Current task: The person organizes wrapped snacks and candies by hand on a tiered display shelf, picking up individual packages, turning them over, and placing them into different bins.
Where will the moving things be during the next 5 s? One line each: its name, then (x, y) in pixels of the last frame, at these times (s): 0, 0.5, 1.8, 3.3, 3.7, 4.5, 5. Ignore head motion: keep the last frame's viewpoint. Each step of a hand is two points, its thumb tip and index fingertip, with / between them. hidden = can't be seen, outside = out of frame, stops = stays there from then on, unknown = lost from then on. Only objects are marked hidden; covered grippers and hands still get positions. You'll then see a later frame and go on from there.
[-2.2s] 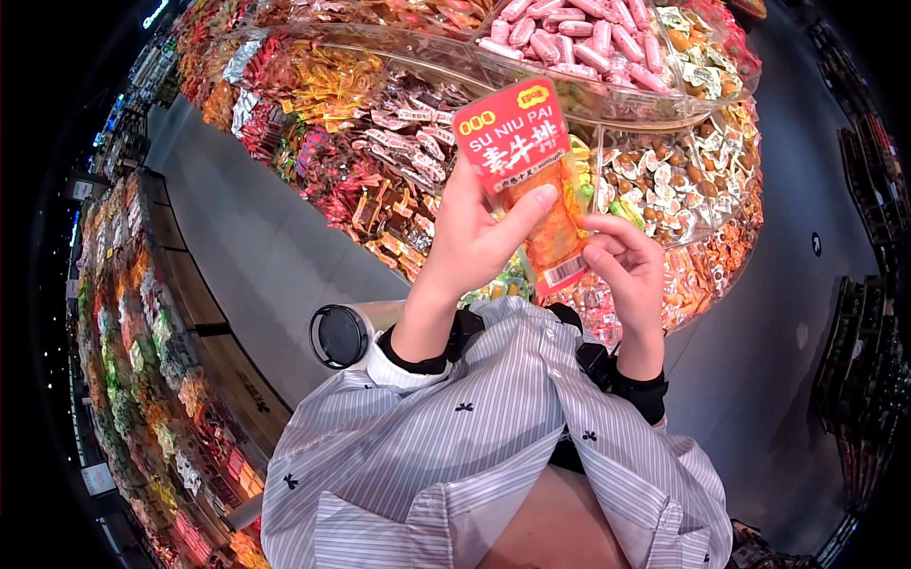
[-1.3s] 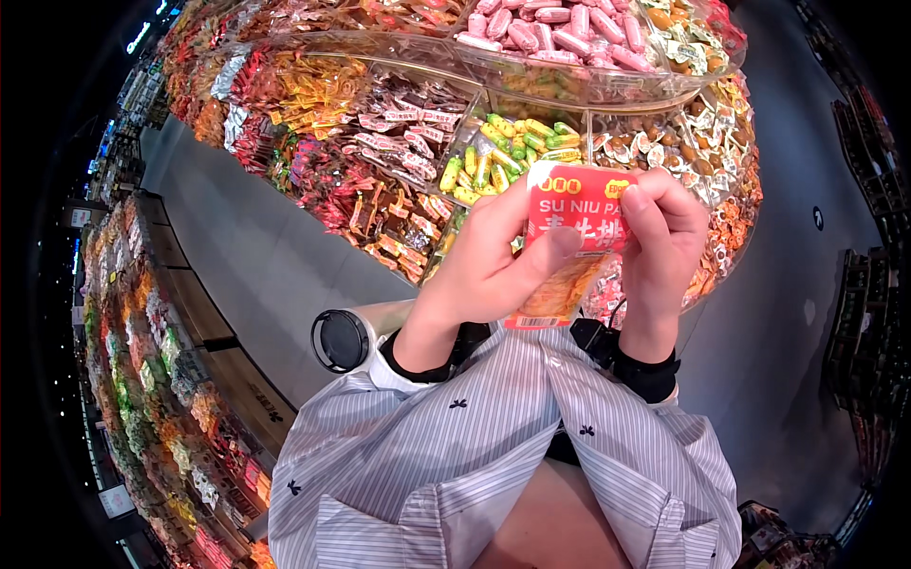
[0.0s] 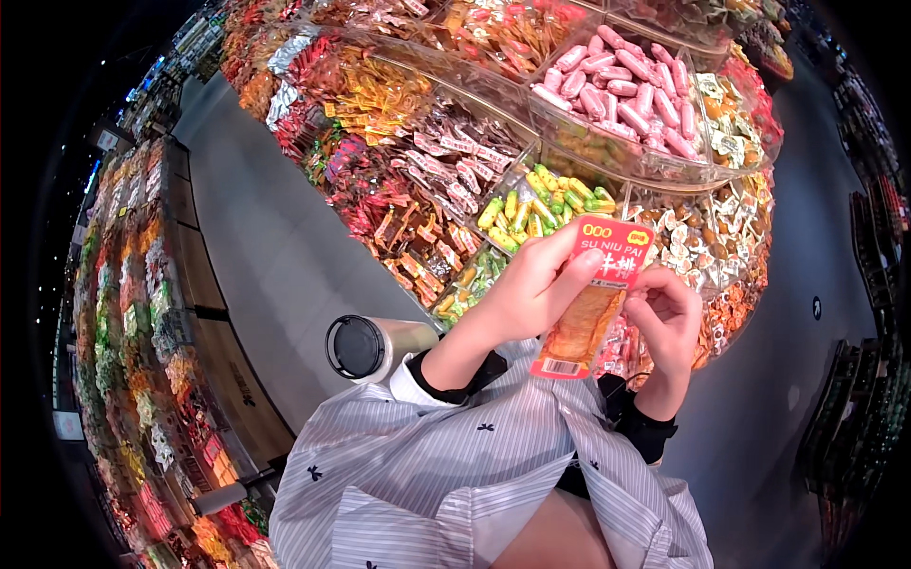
red Su Niu Pai snack packet: (592, 296) (608, 208) outside hidden hidden hidden hidden
left hand: (596, 250)/(610, 228) (604, 255)/(601, 209) (535, 173)/(520, 134) (468, 176)/(466, 154) (520, 260)/(516, 234) (546, 238)/(529, 197) (531, 245)/(532, 213)
right hand: (624, 301)/(627, 285) (633, 223)/(626, 218) outside (775, 87)/(761, 53) (718, 364)/(720, 350) (621, 324)/(618, 313) (534, 225)/(542, 200)

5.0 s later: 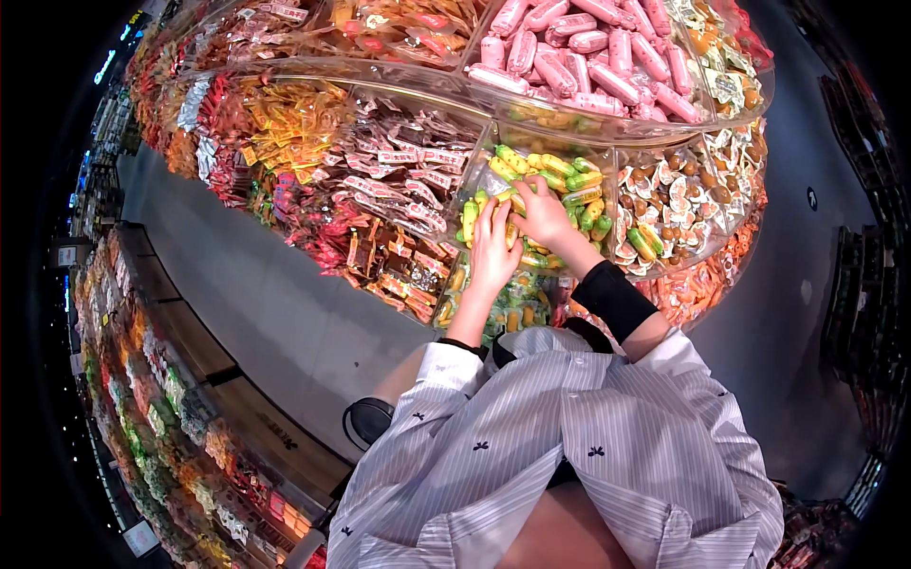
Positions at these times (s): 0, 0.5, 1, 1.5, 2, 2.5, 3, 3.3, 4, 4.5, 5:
bunch of yellow-green corn sausages: hidden hidden hidden (588, 224) (739, 289) (728, 293) (731, 312) (732, 326) (747, 341) (736, 347) (719, 326)
yellow-green corn sausage with cartoon face: hidden hidden hidden hidden (733, 276) (722, 281) (726, 300) (719, 322) (722, 374) (715, 380) (656, 340)
left hand: (517, 241)/(508, 205) (512, 238)/(494, 207) (533, 246)/(513, 211) (542, 243)/(521, 215) (505, 204)/(489, 184) (505, 194)/(499, 171) (506, 191)/(516, 187) (518, 188)/(523, 177) (706, 365)/(711, 322) (706, 374)/(714, 327) (627, 321)/(630, 290)
right hand: (514, 216)/(515, 184) (498, 216)/(501, 188) (520, 226)/(528, 202) (579, 231)/(581, 210) (740, 289)/(743, 272) (729, 294)/(732, 280) (728, 309)/(732, 294) (721, 336)/(727, 305) (669, 382)/(725, 376) (672, 383)/(723, 378) (711, 318)/(709, 317)

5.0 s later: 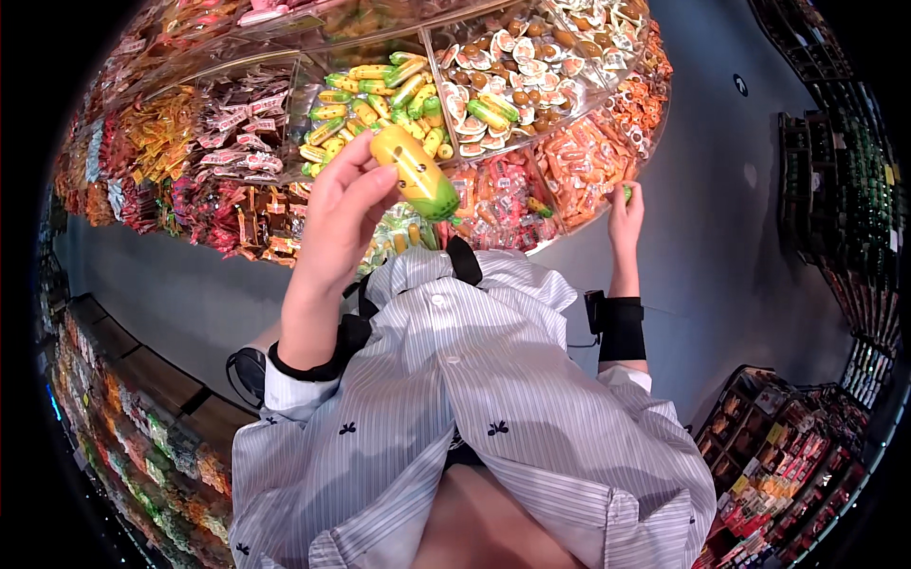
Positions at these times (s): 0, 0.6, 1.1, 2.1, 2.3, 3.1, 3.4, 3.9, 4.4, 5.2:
bunch of yellow-green corn sausages: (626, 192) (580, 199) (550, 204) (602, 258) (602, 256) (603, 255) (602, 256) (602, 245) (615, 248) (610, 242)
yellow-green corn sausage with cartoon face: (414, 171) (278, 127) (309, 146) (319, 117) (322, 106) (329, 79) (331, 71) stops
left hand: (383, 166)/(405, 139) (272, 163)/(290, 142) (307, 151)/(317, 151) (335, 114)/(336, 122) (336, 103)/(332, 111) (336, 81)/(336, 84) (342, 82)/(335, 86) (381, 94)/(384, 66) (380, 97)/(378, 65) (328, 111)/(340, 94)
right hand: (613, 185)/(612, 186) (537, 210)/(538, 212) (540, 213)/(552, 201) (594, 254)/(601, 255) (594, 253)/(599, 254) (595, 250)/(600, 251) (597, 251)/(602, 253) (600, 239)/(601, 241) (614, 242)/(614, 241) (610, 236)/(609, 237)

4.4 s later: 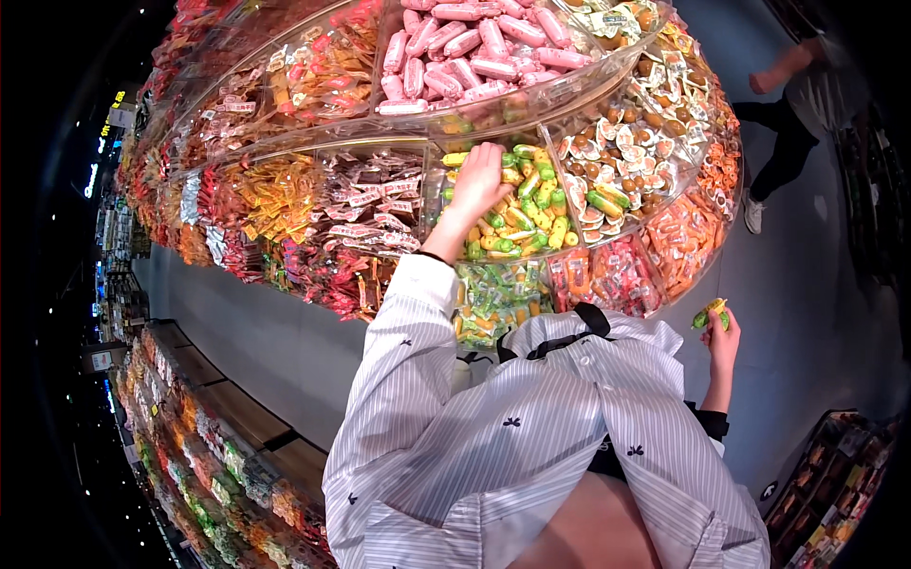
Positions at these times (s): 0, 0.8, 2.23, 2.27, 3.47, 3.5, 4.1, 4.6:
bunch of yellow-green corn sausages: (713, 314) (708, 309) (721, 305) (724, 303) (713, 280) (712, 279) (717, 291) (715, 299)
yellow-green corn sausage: hidden (543, 166) (540, 167) (541, 167) (535, 166) (535, 166) (492, 163) (459, 160)
left hand: (505, 185)/(501, 156) (455, 195)/(465, 180) (551, 188)/(532, 167) (551, 190)/(533, 168) (525, 181)/(534, 171) (525, 179)/(534, 170) (488, 168)/(485, 154) (490, 173)/(491, 166)
right hand: (712, 310)/(711, 308) (708, 305)/(707, 305) (728, 293)/(717, 290) (733, 291)/(720, 287) (716, 266)/(711, 256) (716, 267)/(711, 256) (724, 277)/(720, 265) (720, 284)/(717, 273)

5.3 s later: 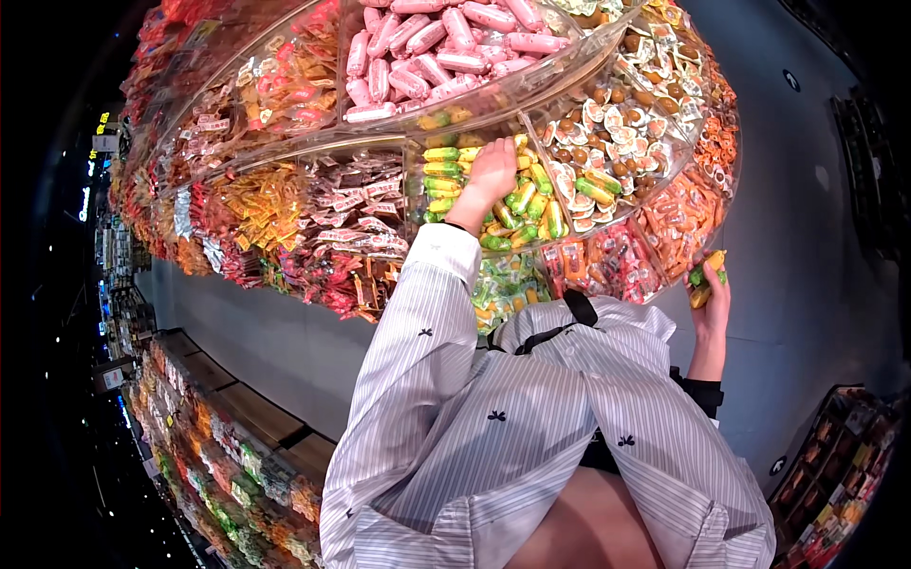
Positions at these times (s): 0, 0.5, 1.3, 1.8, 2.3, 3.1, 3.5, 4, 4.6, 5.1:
bunch of yellow-green corn sausages: (706, 277) (706, 273) (712, 278) (715, 278) (712, 275) (725, 301) (724, 307) (724, 303) (724, 297) (721, 286)
left hand: (506, 169)/(509, 140) (516, 164)/(523, 143) (527, 178)/(521, 159) (494, 163)/(502, 147) (517, 163)/(515, 161) (509, 160)/(505, 156) (504, 170)/(492, 149) (515, 170)/(503, 150) (505, 160)/(505, 143) (516, 159)/(523, 149)
right hand: (708, 263)/(706, 252) (710, 258)/(707, 248) (715, 264)/(714, 254) (717, 262)/(716, 253) (714, 257)/(715, 250) (730, 286)/(730, 278) (729, 292)/(729, 284) unknown

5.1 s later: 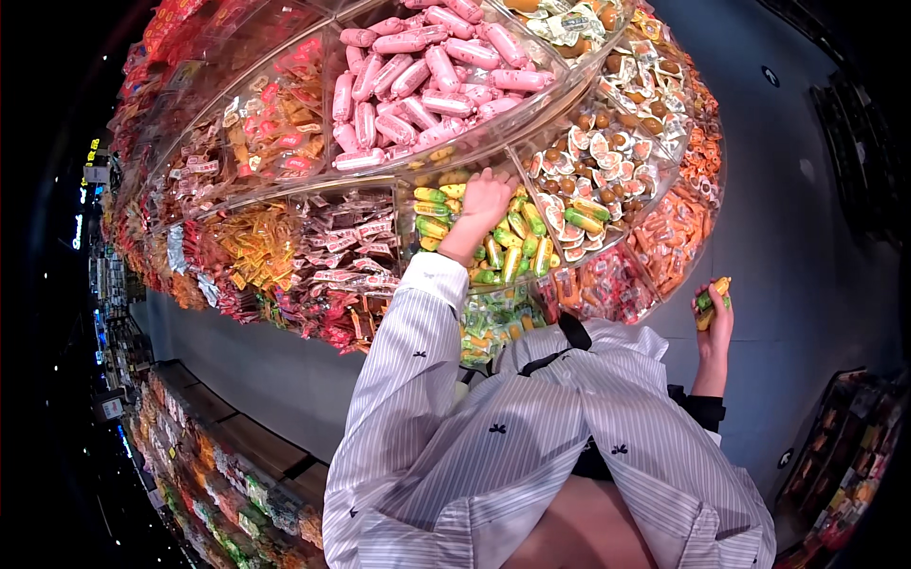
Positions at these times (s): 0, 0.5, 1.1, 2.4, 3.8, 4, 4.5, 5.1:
left hand: (504, 191)/(511, 181) (492, 198)/(493, 195) (504, 211)/(514, 185) (502, 214)/(505, 190) (499, 201)/(502, 179) (505, 208)/(503, 188) (523, 209)/(513, 206) (508, 210)/(507, 210)

